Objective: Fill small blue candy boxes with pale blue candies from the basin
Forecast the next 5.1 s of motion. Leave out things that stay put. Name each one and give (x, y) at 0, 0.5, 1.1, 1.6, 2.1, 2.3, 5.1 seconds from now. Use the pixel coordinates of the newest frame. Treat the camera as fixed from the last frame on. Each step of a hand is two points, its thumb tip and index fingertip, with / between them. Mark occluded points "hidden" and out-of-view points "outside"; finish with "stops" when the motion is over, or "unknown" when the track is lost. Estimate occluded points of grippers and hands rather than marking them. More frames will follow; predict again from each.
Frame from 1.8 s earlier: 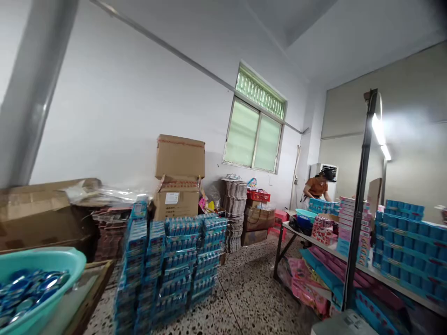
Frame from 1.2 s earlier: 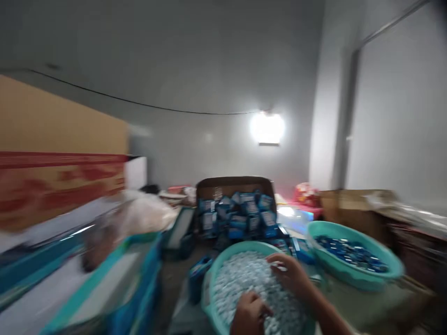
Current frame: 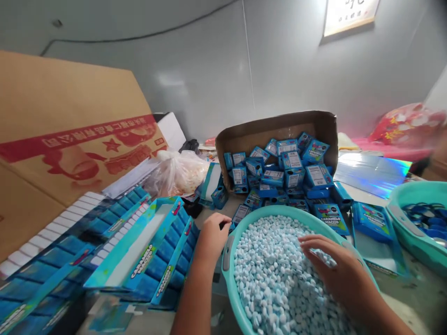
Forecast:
left hand: (229, 222)/(234, 222) (180, 289)/(182, 273) outside (192, 320)/(195, 310) (201, 327)/(206, 310) (197, 328)/(203, 311) unknown
right hand: (306, 249)/(300, 250) (252, 222)/(248, 226) (234, 223)/(232, 229) (258, 233)/(245, 237) (277, 326)/(256, 295) (267, 320)/(247, 314) unknown

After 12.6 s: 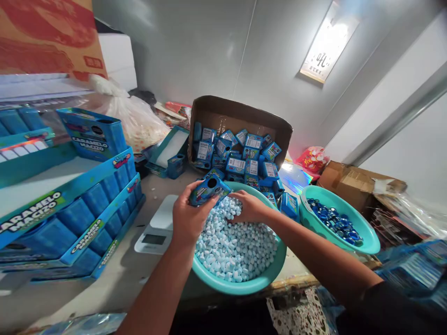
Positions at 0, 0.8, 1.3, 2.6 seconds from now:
small blue candy box: (209, 191) (220, 190) hidden (231, 200)
handful of pale blue candies: hidden (229, 205) (239, 205) (252, 178)
left hand: (218, 194)/(205, 183) (223, 200)/(219, 190) unknown
right hand: (230, 224)/(227, 196) (227, 223)/(223, 209) (235, 215)/(229, 206) (242, 169)/(249, 171)

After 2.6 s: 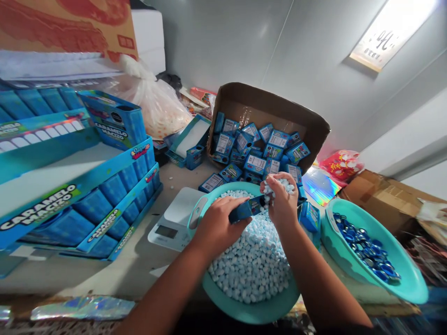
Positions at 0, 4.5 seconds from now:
small blue candy box: (248, 208) (243, 217)
handful of pale blue candies: (277, 189) (288, 225)
left hand: (247, 219)/(252, 200) (261, 226)/(259, 205)
right hand: (267, 177)/(275, 180) (321, 212)/(289, 216)

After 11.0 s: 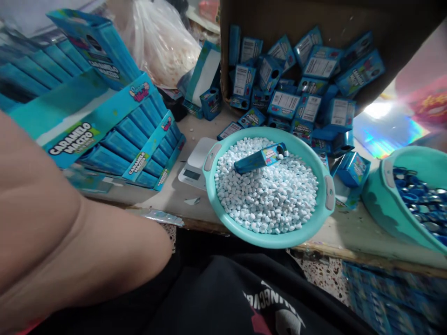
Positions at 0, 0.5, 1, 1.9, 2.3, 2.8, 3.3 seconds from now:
small blue candy box: (260, 159) (252, 158) (242, 162) (237, 152) (238, 151) (241, 155) (249, 159)
handful of pale blue candies: hidden hidden hidden hidden hidden (273, 173) (309, 124)

